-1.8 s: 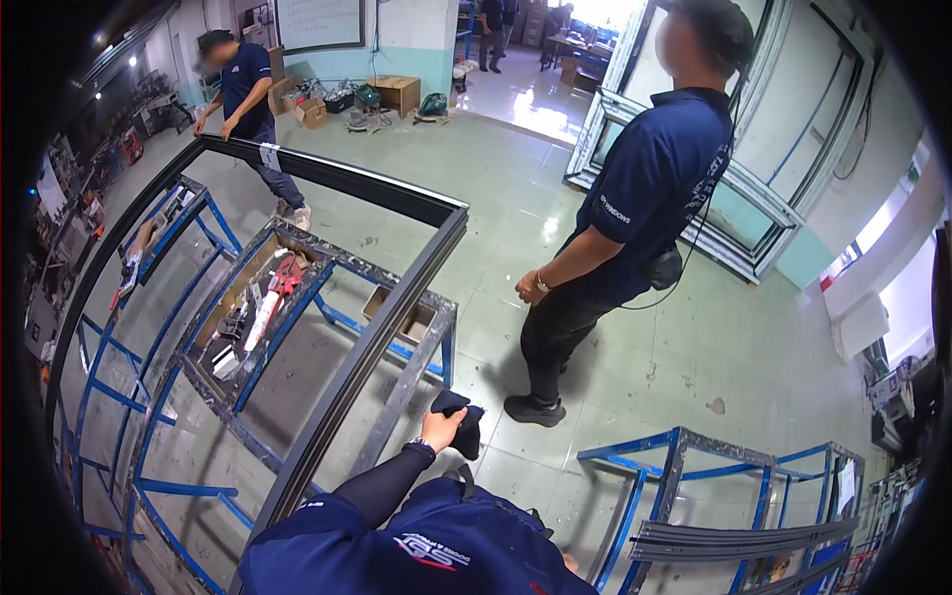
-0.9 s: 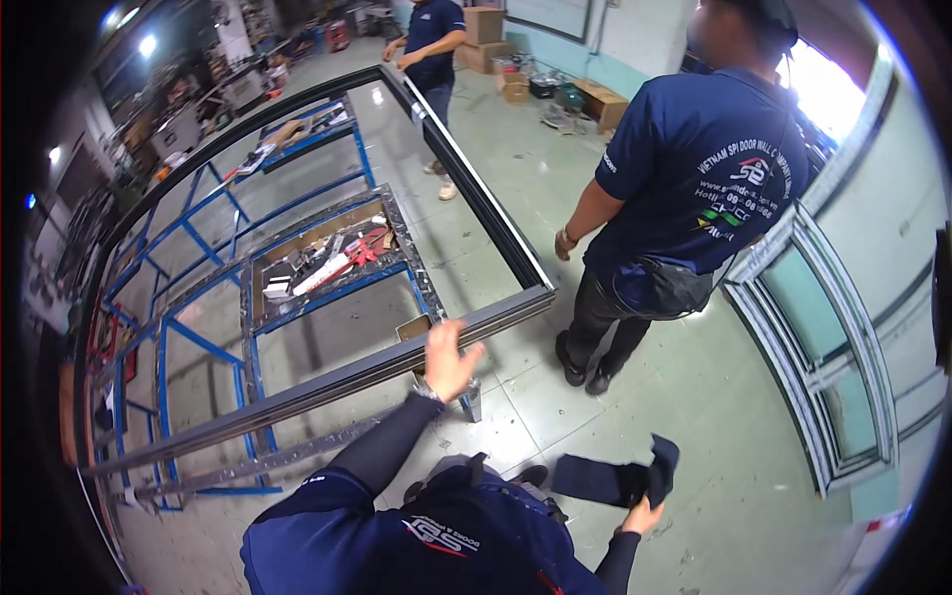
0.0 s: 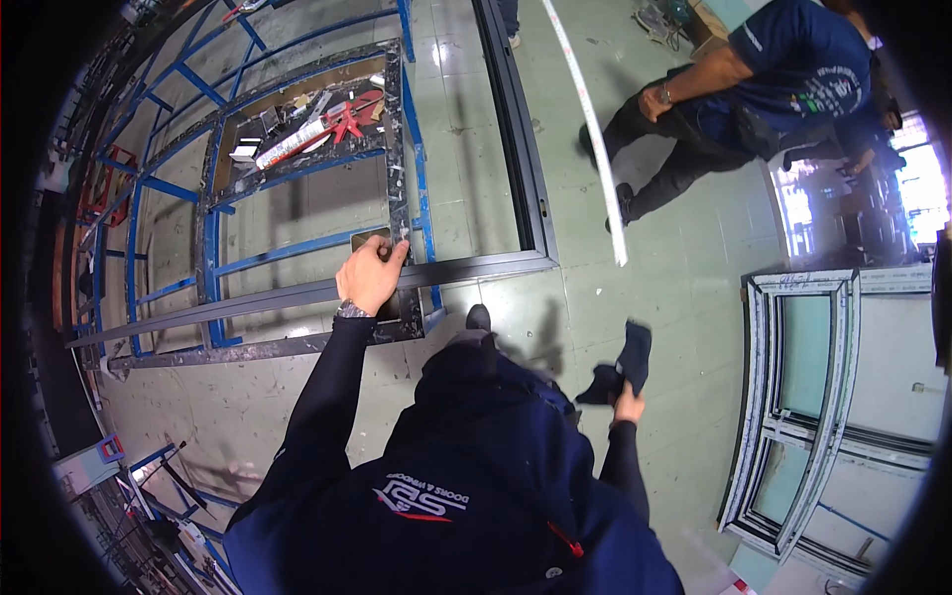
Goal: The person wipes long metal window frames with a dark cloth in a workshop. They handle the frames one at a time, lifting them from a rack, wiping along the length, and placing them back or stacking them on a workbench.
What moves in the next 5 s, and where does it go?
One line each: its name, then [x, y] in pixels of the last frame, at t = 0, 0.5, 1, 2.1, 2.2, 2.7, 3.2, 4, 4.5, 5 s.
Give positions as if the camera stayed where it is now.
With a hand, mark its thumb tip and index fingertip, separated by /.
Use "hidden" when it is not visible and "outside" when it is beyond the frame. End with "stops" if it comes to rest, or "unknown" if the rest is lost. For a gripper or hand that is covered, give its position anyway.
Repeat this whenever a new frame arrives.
dark cloth: [625, 367] [576, 175] [537, 175] [545, 175] [545, 177] [544, 172] [581, 144] [602, 128] [606, 129] [574, 136]
dark metal frame rail with white label: [503, 82] [513, 26] [499, 23] [499, 29] [498, 28] [493, 27] [493, 54] [497, 40] [494, 35] [484, 26]
left hand: [406, 246]/[388, 251] [461, 242]/[440, 240] [453, 244]/[432, 249] [454, 242]/[435, 246] [455, 242]/[435, 246] [452, 238]/[432, 242] [257, 282]/[245, 276] unknown
right hand: [627, 377]/[626, 380] [563, 216]/[561, 219] [538, 225]/[552, 215] [542, 224]/[555, 214] [542, 224]/[555, 215] [542, 220]/[553, 211] [587, 177]/[585, 174] [596, 161]/[601, 165] [601, 164]/[608, 173] [575, 163]/[586, 170]

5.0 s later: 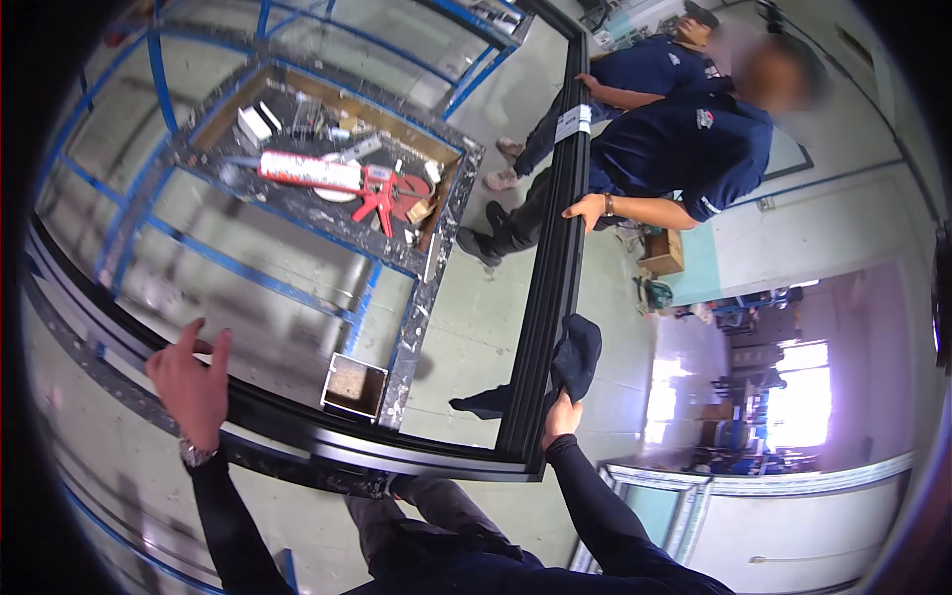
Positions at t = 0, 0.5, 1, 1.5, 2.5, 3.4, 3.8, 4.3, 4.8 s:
dark cloth: [574, 357] [543, 343] [547, 344] [543, 342] [544, 343] [543, 342] [545, 342] [543, 343] [539, 338]
dark metal frame rail with white label: [565, 208] [582, 214] [594, 222] [587, 219] [589, 220] [587, 220] [586, 220] [585, 221] [580, 207]
left hand: [221, 338]/[198, 320] [219, 327]/[198, 328] [213, 320]/[198, 326] stops
right hand: [568, 385]/[565, 387] [540, 377]/[543, 375] [541, 384]/[548, 376] [536, 380]/[543, 374] [538, 379]/[543, 373] [538, 378]/[542, 373] [539, 380]/[543, 373] [539, 380]/[544, 373] [532, 374]/[539, 368]

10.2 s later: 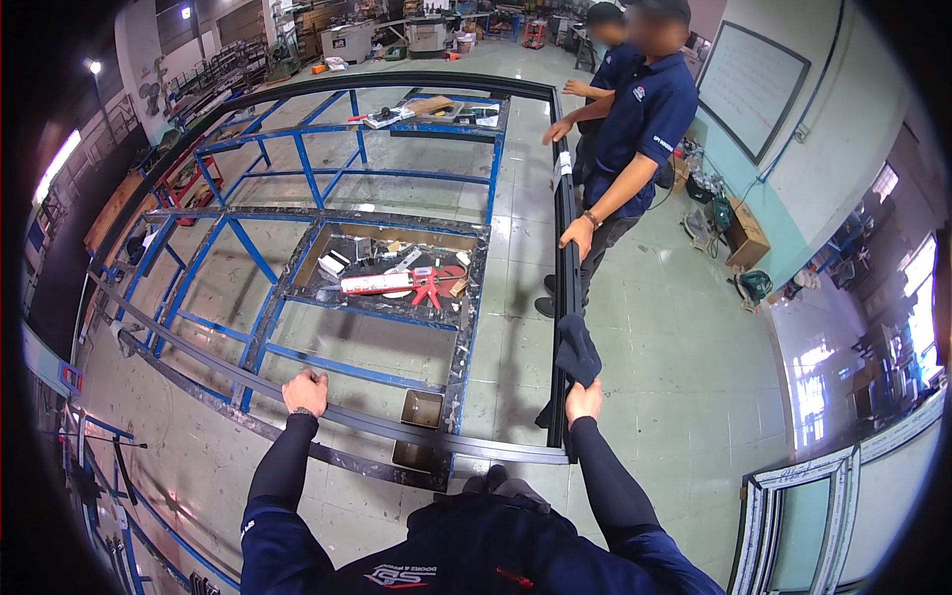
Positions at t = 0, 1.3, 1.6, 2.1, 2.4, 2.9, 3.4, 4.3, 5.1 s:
dark cloth: [577, 351] [621, 367] [655, 370] [614, 377] [578, 386] [568, 417] [539, 419] [524, 427] [528, 425]
dark metal frame rail with white label: [567, 242] [572, 253] [572, 253] [572, 253] [572, 253] [572, 253] [560, 283] [568, 248] [565, 252]
left hand: [323, 376]/[316, 385] [405, 368]/[381, 355] [595, 370]/[574, 354] [607, 374]/[604, 370] [582, 387]/[563, 387] [557, 441]/[550, 425] [549, 449]/[532, 424] [528, 448]/[516, 433] [528, 447]/[517, 429]
right hand: [581, 379]/[589, 377] [634, 376]/[633, 373] [671, 384]/[670, 360] [630, 399]/[614, 374] [621, 357]/[611, 342] [598, 327]/[582, 312] [570, 349]/[556, 337] [574, 357]/[559, 345] [574, 358]/[559, 345]

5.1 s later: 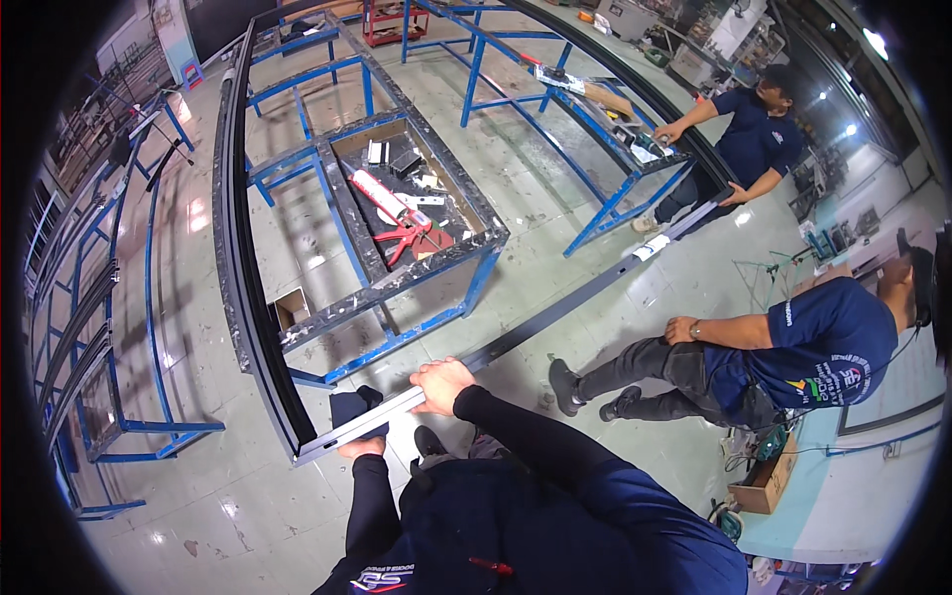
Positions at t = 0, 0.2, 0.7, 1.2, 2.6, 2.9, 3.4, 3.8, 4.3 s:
dark metal frame rail with white label: [535, 323] [540, 321] [542, 315] [555, 309] [560, 308] [561, 310] [548, 314] [507, 350] [554, 318]
left hand: [335, 423]/[345, 404] [336, 422]/[347, 402] [333, 426]/[342, 405] [334, 424]/[341, 409] [335, 422]/[343, 405] [335, 423]/[341, 406] [377, 421]/[361, 406] [336, 438]/[347, 412] [338, 424]/[346, 406]
right hand: [418, 412]/[424, 387] [422, 411]/[426, 387] [416, 412]/[420, 387] [825, 421]/[728, 462] [490, 368]/[494, 339] [491, 373]/[494, 347] stops

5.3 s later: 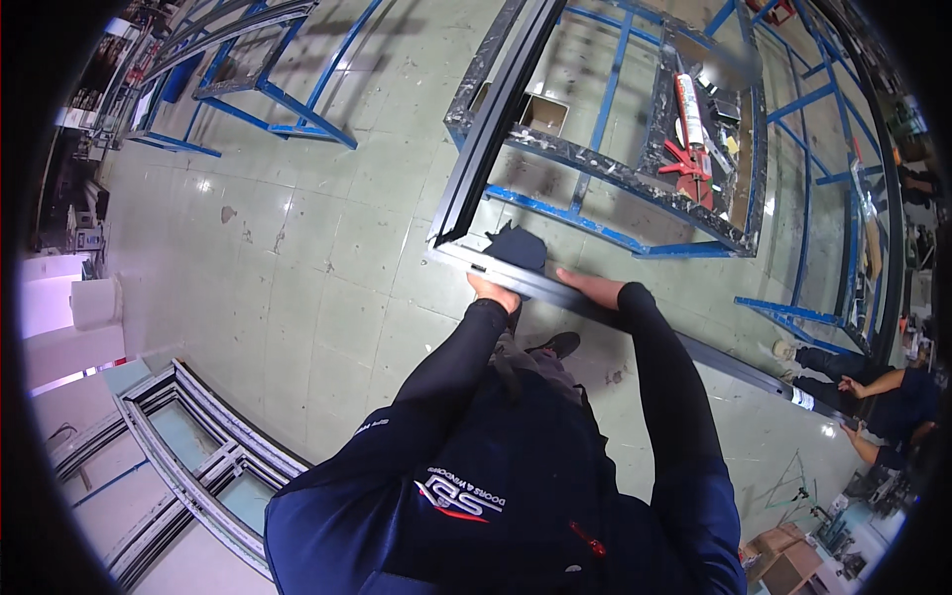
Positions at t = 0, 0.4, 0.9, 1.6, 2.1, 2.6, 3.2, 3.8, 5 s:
dark cloth: [515, 250] [502, 262] [501, 263] [496, 275] [492, 271] [459, 270] [458, 418] [444, 410] [397, 405]
dark metal frame rail with white label: [662, 336] [673, 350] [673, 365] [686, 389] [691, 397] [726, 423] [753, 434] [758, 430] [741, 416]
left hand: [470, 250]/[501, 240] [472, 264]/[495, 255] [466, 267]/[489, 262] [495, 294]/[502, 291] [464, 263]/[479, 262] [433, 286]/[441, 277] [417, 410]/[420, 376] [417, 388]/[430, 360] [355, 382]/[373, 356]
right hand: [558, 270]/[565, 279] [545, 296]/[546, 300] [543, 304]/[548, 308] [534, 323]/[548, 329] [670, 376]/[698, 369] [765, 449]/[764, 442] [775, 444]/[784, 438] [770, 439]/[779, 438] [749, 440]/[759, 433]

